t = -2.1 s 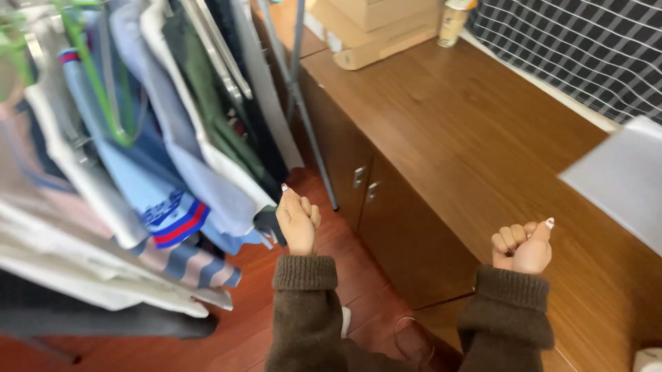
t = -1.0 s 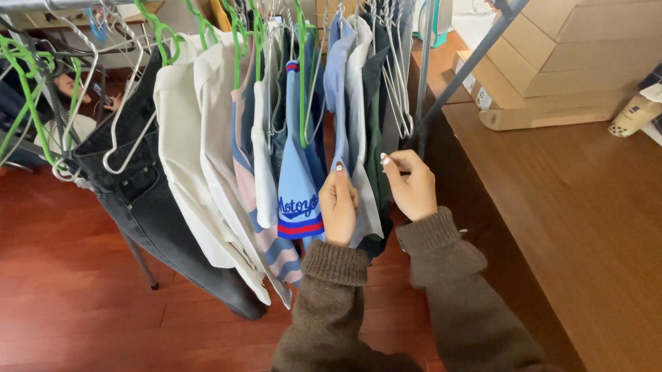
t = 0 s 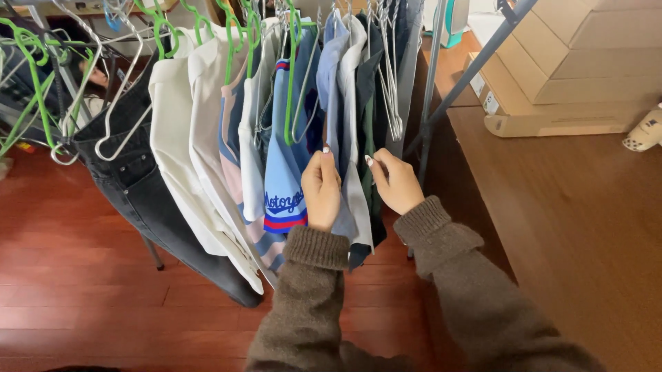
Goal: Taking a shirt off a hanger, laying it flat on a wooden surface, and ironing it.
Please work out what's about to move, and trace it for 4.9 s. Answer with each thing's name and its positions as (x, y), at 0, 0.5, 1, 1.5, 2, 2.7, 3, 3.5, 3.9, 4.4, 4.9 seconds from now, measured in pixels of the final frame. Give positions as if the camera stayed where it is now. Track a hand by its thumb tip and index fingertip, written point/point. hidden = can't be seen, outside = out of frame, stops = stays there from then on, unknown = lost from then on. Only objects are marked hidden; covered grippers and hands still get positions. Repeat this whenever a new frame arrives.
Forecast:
green and navy racing shirt: (368, 134) (380, 161) (379, 168) (379, 177) (380, 183) (368, 183) (372, 189) (379, 248) (395, 248) (406, 242) (406, 243)
white wire hanger: hidden hidden hidden hidden (368, 70) (355, 66) (363, 78) (379, 52) (368, 71) (373, 89) (373, 89)
left hand: (325, 151)/(333, 177) (381, 101)/(362, 69) (396, 131)/(375, 126) (380, 139)/(370, 130) (363, 139)/(362, 121) (359, 129)/(350, 105) (350, 89)/(358, 73) (396, 87)/(400, 84) (374, 131)/(369, 130) (415, 189)/(415, 180) (407, 176)/(411, 174)
right hand: (372, 161)/(373, 171) (384, 191)/(385, 198) (393, 199)/(396, 208) (398, 199)/(398, 206) (385, 198)/(386, 204) (380, 200)/(385, 209) (383, 189)/(395, 199) (400, 167)/(403, 181) (420, 178)/(418, 186) (429, 176)/(422, 182) (427, 171)/(408, 180)

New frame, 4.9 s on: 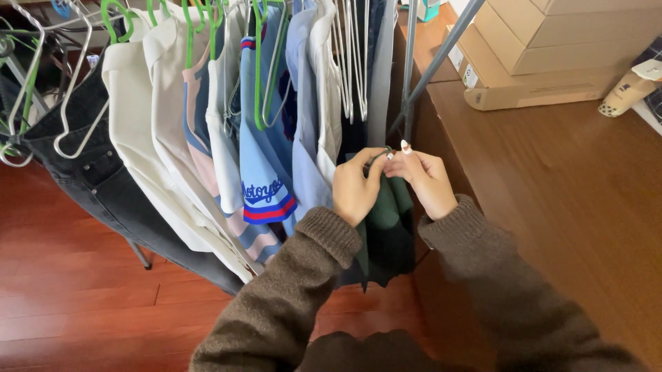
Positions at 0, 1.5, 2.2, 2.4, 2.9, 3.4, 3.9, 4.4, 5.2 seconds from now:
green and navy racing shirt: (387, 222) (304, 221) (346, 236) (359, 234) (357, 242) (425, 285) (503, 325) (562, 330) (594, 255)
left hand: (384, 154)/(388, 151) (211, 87)/(227, 107) (223, 140)/(239, 154) (238, 154)/(249, 172) (252, 170)/(256, 184) (322, 223)/(324, 227) (430, 191)/(434, 197) (495, 182)/(491, 188) (600, 108)/(602, 112)
right hand: (403, 147)/(385, 158) (364, 223)/(365, 239) (451, 217)/(447, 226) (454, 222)/(450, 224) (488, 214)/(483, 207) (629, 309)/(616, 298) outside outside outside

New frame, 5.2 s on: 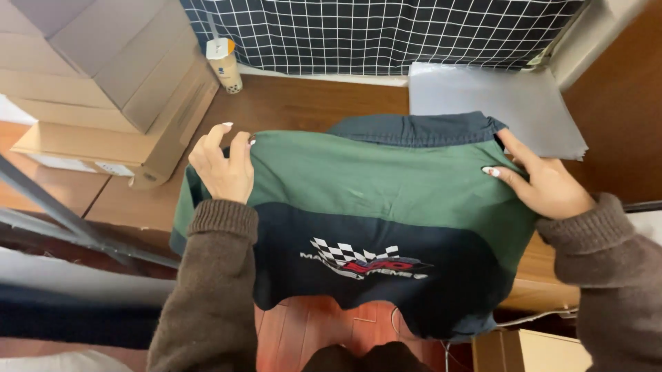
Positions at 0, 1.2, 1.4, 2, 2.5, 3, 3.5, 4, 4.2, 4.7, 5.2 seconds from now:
green and navy racing shirt: (372, 222) (362, 217) (359, 213) (361, 200) (366, 204) (382, 190) (376, 194) (381, 183) (382, 187) stops
left hand: (239, 133)/(245, 136) (299, 131)/(294, 122) (342, 132)/(333, 112) (342, 119)/(332, 101) (365, 114)/(365, 89) (396, 118)/(400, 99) (390, 104)/(381, 103) (404, 87)/(395, 93) (401, 91)/(391, 89) (406, 111)/(405, 96) (403, 117)/(405, 99)
right hand: (496, 174)/(502, 126) (418, 137)/(426, 138) (431, 133)/(427, 145) (447, 116)/(465, 120) (476, 143)/(473, 146) (476, 117)/(492, 121) (492, 131)/(492, 128) (501, 129)/(501, 126) (503, 124)/(510, 128) (518, 129)/(526, 124) (537, 157)/(547, 183)

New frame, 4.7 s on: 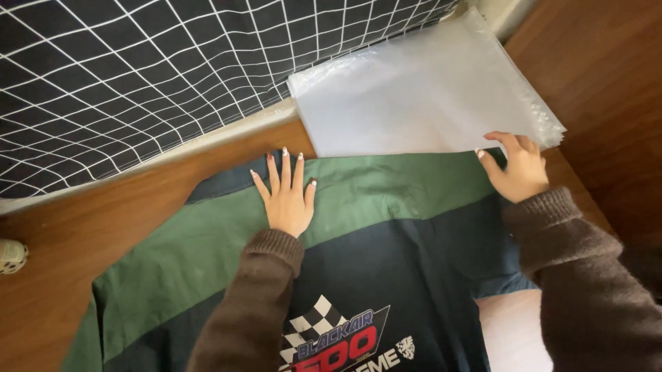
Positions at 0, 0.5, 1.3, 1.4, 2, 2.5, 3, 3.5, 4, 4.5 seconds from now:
left hand: (314, 181)/(301, 156) (314, 182)/(303, 153) (316, 175)/(300, 146) (316, 175)/(300, 146) (370, 180)/(360, 151) (374, 178)/(359, 153) (247, 219)/(245, 197) (149, 349)/(109, 324) (116, 351)/(101, 325) (73, 352)/(75, 336)
right hand: (481, 155)/(486, 138) (514, 180)/(528, 197) (518, 161)/(536, 152) (517, 163)/(539, 151) (389, 204)/(379, 180) (472, 169)/(486, 145) (337, 210)/(340, 174) (290, 232)/(288, 208) (290, 231)/(293, 203) (289, 231)/(294, 203)

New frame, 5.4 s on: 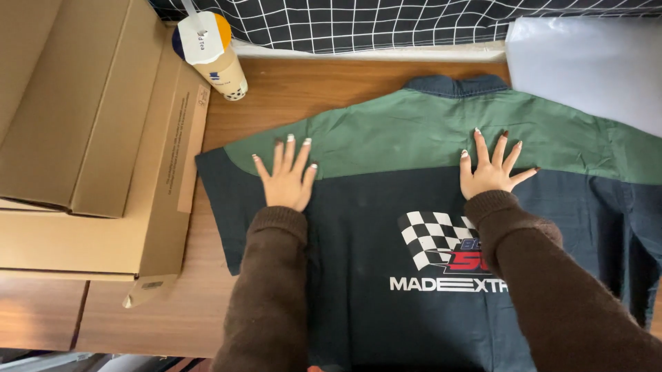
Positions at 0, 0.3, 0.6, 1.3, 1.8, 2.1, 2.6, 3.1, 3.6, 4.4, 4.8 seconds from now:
green and navy racing shirt: (450, 212) (450, 212) (450, 212) (450, 212) (450, 212) (450, 212) (450, 212) (448, 211) (460, 217) (492, 205) (492, 205)
left hand: (313, 167)/(309, 143) (264, 167)/(253, 145) (274, 156)/(253, 142) (427, 138)/(427, 109) (367, 139)/(358, 115) (378, 142)/(371, 114) (526, 252)/(530, 224) (535, 271)/(546, 242) (524, 269)/(533, 239) (631, 246)/(639, 211) (625, 241)/(624, 201)
right hand: (465, 155)/(478, 133) (468, 156)/(481, 133) (465, 157)/(479, 133) (495, 135)/(498, 109) (565, 133)/(575, 113) (565, 135)/(576, 114) outside/(660, 217) (623, 340)/(634, 339) outside outside outside

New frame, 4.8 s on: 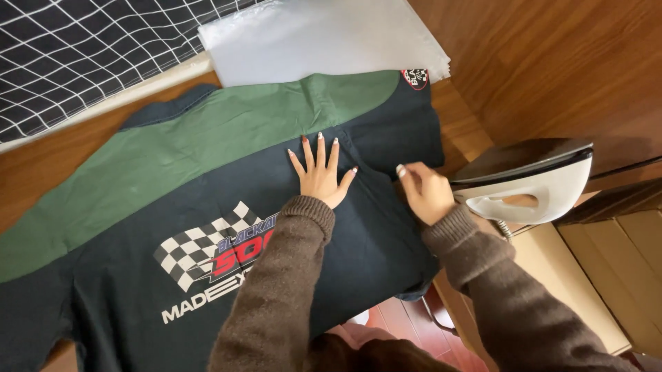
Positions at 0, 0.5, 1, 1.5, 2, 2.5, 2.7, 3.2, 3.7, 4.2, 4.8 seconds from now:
left hand: (352, 173)/(336, 140) (354, 174)/(336, 139) (390, 209)/(370, 171) (392, 213)/(370, 174) (392, 219)/(373, 178) (397, 224)/(382, 188) (406, 250)/(401, 214) (408, 317)/(425, 292) (316, 311)/(295, 277) (320, 326)/(303, 289) (289, 264)/(271, 234)
right hand: (397, 172)/(402, 169) (393, 187)/(400, 192) (414, 246)/(422, 245) (457, 263)/(464, 260) (418, 238)/(406, 221) (417, 236)/(407, 216) (418, 235)/(406, 217) (417, 235)/(405, 218) (305, 303)/(294, 282) (386, 263)/(381, 238) (281, 274)/(271, 255)

